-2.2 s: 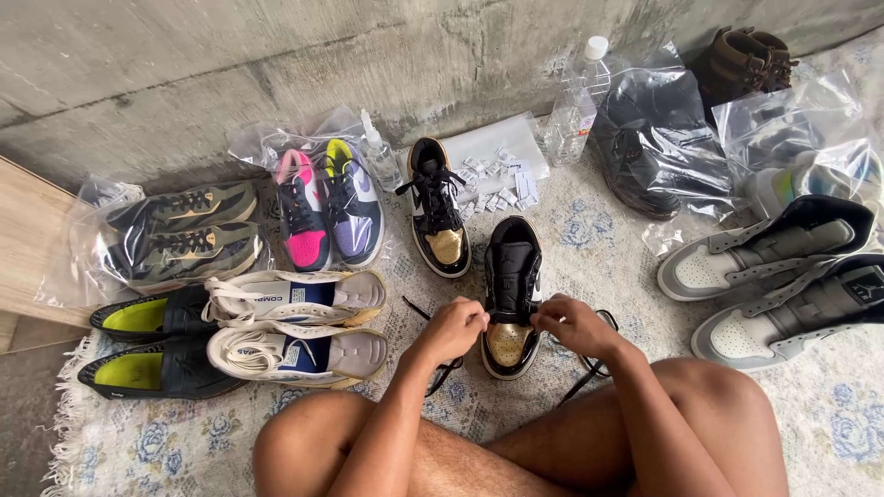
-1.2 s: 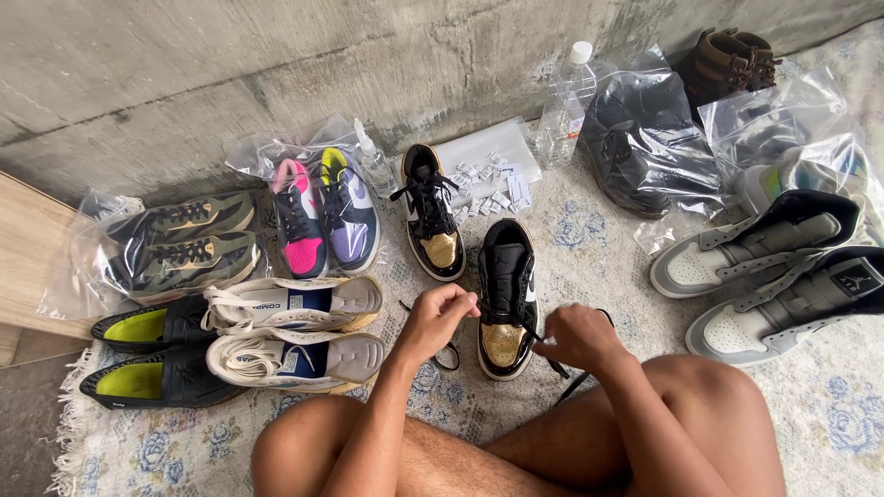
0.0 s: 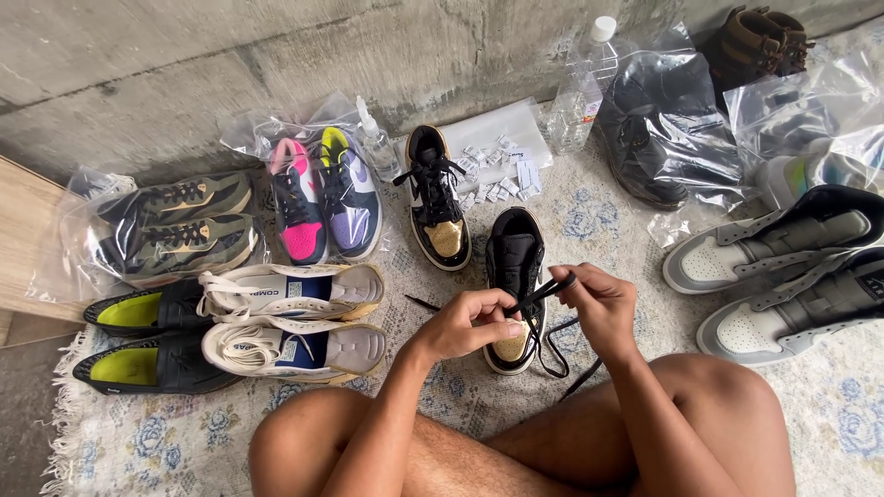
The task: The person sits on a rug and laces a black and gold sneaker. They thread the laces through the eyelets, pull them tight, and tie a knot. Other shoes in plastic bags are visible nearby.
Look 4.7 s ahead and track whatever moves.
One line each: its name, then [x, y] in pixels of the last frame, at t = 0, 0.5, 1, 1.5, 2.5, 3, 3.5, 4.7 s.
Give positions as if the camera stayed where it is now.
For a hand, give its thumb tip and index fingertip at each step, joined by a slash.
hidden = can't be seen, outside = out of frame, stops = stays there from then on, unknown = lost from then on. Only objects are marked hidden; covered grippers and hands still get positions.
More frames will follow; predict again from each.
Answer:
black shoelace: [532, 304] [529, 304] [542, 319] [532, 307] [532, 294] [531, 284] [527, 287] [513, 306]
left hand: [515, 331]/[521, 317] [465, 350]/[462, 338] [489, 369]/[481, 366] [452, 358]/[446, 336] [446, 317]/[450, 326] [442, 296]/[441, 309] [409, 311]/[395, 324] [428, 320]/[420, 325]
right hand: [557, 271]/[551, 275] [624, 252]/[616, 248] [658, 242]/[647, 245] [707, 236]/[694, 235] [717, 236]/[700, 235] [665, 240]/[652, 238] [641, 244]/[628, 244] [569, 273]/[581, 254]

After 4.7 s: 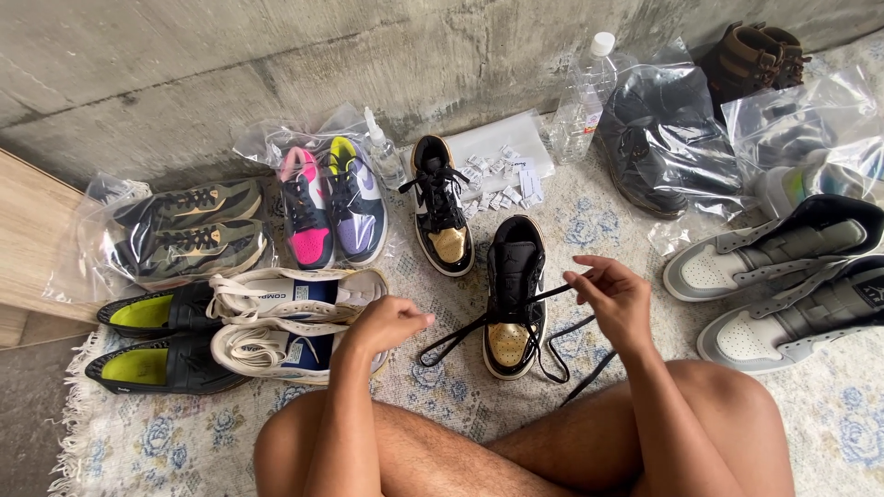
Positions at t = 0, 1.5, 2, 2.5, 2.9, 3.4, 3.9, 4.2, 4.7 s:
black shoelace: [514, 311] [518, 304] [516, 311] [540, 329] [553, 341] [551, 345] [547, 350] stops
left hand: [430, 323]/[423, 329] [487, 318]/[482, 332] [416, 355]/[407, 371] [480, 327]/[482, 330] [523, 313]/[528, 313] [521, 325]/[529, 325] [524, 330]/[529, 323] [524, 328]/[527, 321] [528, 336]/[530, 341]
right hand: [568, 278]/[580, 260] [554, 291]/[550, 290] [597, 277]/[595, 273] [621, 288]/[624, 276] [564, 303]/[569, 295] [547, 319]/[551, 315] [550, 333]/[546, 329] [559, 331]/[550, 326] [537, 324]/[546, 316]

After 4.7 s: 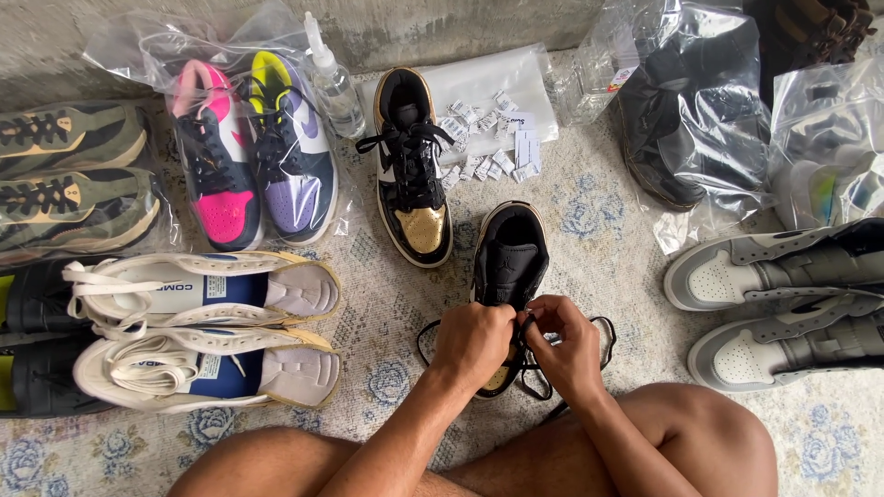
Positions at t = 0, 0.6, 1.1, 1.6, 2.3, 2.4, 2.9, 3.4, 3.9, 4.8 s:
black shoelace: [528, 351] [521, 352] [501, 327] [488, 325] [512, 326] [511, 323] [514, 335] [513, 332] [517, 328] [521, 322]
left hand: [506, 324]/[507, 329] [493, 326]/[496, 337] [437, 320]/[441, 343] [399, 307]/[409, 319] [385, 302]/[396, 315] [389, 303]/[399, 314] [482, 311]/[489, 299] [482, 317]/[482, 300] [486, 318]/[478, 317] [457, 319]/[447, 324]
right hand: [520, 316]/[532, 307] [526, 320]/[518, 309] [528, 322]/[518, 310] [518, 335]/[514, 329] [711, 310]/[695, 354] [645, 306]/[630, 300] [522, 339]/[532, 323] [523, 336]/[532, 325] [535, 336]/[536, 344] [592, 319]/[611, 345]

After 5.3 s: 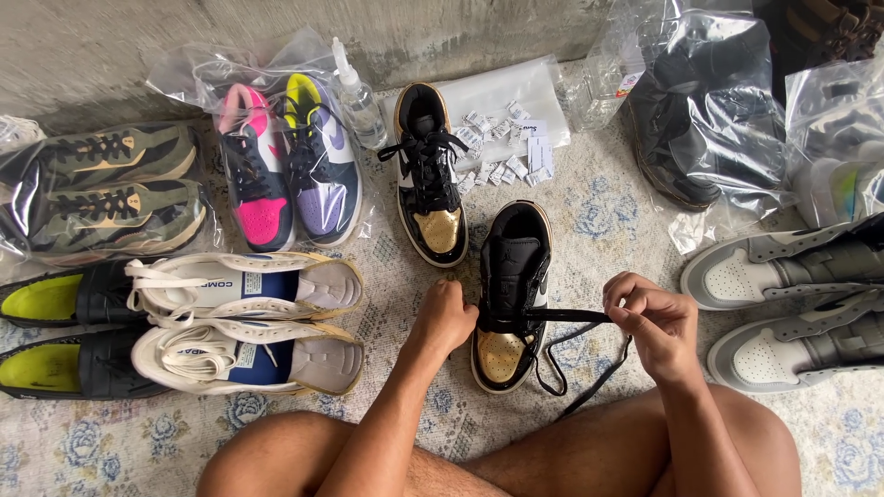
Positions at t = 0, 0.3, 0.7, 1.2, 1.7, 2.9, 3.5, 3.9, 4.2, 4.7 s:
black shoelace: [535, 318] [532, 318] [532, 318] [542, 322] [536, 329] [539, 331] [537, 335] [543, 321] [540, 314] [539, 314]
left hand: [467, 313]/[460, 317] [455, 309]/[447, 300] [437, 318]/[433, 311] [506, 297]/[505, 295] [518, 311]/[521, 306] [515, 310]/[521, 308] [512, 316]/[508, 309] [505, 308]/[503, 305] [501, 306]/[501, 303] [490, 315]/[492, 319]
right hand: [610, 313]/[628, 337] [609, 314]/[628, 338] [608, 320]/[622, 339] [607, 327]/[621, 341] [543, 326]/[546, 317] [543, 319]/[539, 321] [542, 319]/[546, 326] [572, 314]/[578, 335] [583, 291]/[601, 330] [585, 288]/[590, 330]

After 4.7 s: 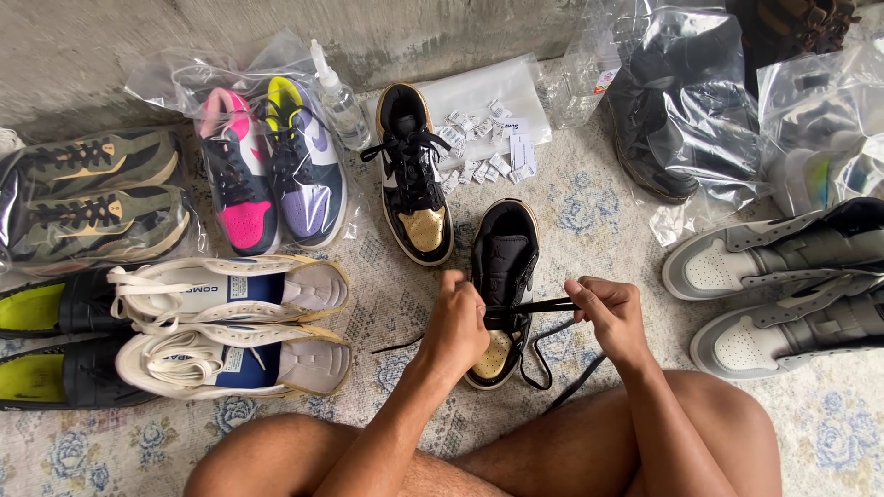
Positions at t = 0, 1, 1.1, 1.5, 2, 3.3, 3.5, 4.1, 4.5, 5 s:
black shoelace: [525, 309] [520, 309] [519, 309] [519, 310] [526, 313] [515, 315] [516, 317] [522, 327] [526, 332] [518, 326]
left hand: [477, 312]/[480, 316] [457, 314]/[464, 326] [461, 314]/[463, 323] [458, 316]/[447, 300] [502, 301]/[497, 301] [475, 311]/[476, 317] [485, 305]/[490, 300] [503, 307]/[508, 304] [508, 312]/[501, 309] [492, 308]/[491, 307]
right hand: [568, 282]/[574, 323] [599, 272]/[583, 310] [595, 276]/[581, 313] [577, 285]/[562, 311] [567, 290]/[561, 311] [535, 299]/[543, 323] [528, 308]/[532, 308] [527, 318]/[529, 316] [525, 311]/[524, 329] [526, 304]/[543, 331]

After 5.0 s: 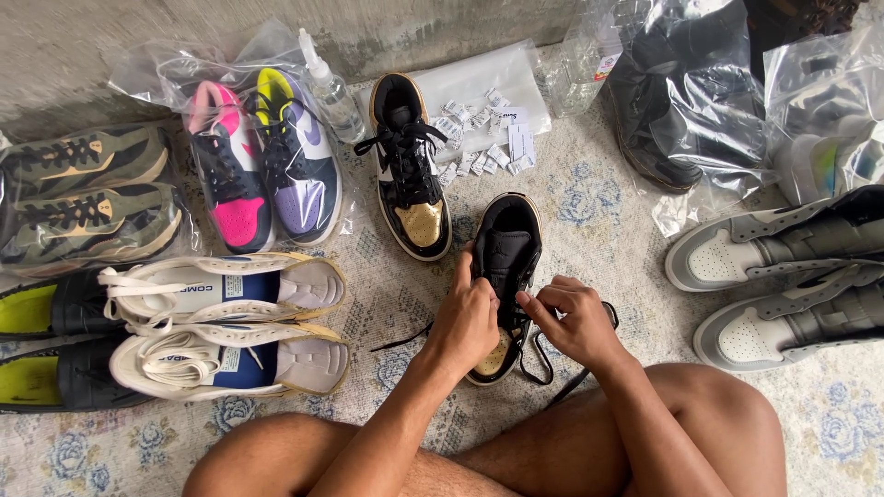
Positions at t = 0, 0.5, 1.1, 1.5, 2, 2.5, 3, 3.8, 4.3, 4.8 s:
black shoelace: [517, 319] [515, 313] [502, 313] [492, 310] [493, 315] [509, 320] [509, 314] [500, 311] stops
left hand: [490, 302]/[489, 300] [473, 303]/[478, 311] [457, 307]/[454, 312] [449, 300]/[444, 287] [456, 280]/[451, 271] [490, 306]/[483, 297] [491, 306]/[485, 299] [474, 297]/[465, 304] [464, 300]/[458, 303] [466, 303]/[467, 298]
right hand: [525, 297]/[542, 324] [533, 287]/[544, 319] [530, 293]/[535, 316] [508, 325]/[523, 321] [517, 327]/[515, 312] [518, 324]/[513, 309] [519, 321]/[510, 300] [513, 313]/[510, 297] [516, 308]/[503, 292] [523, 306]/[517, 288]

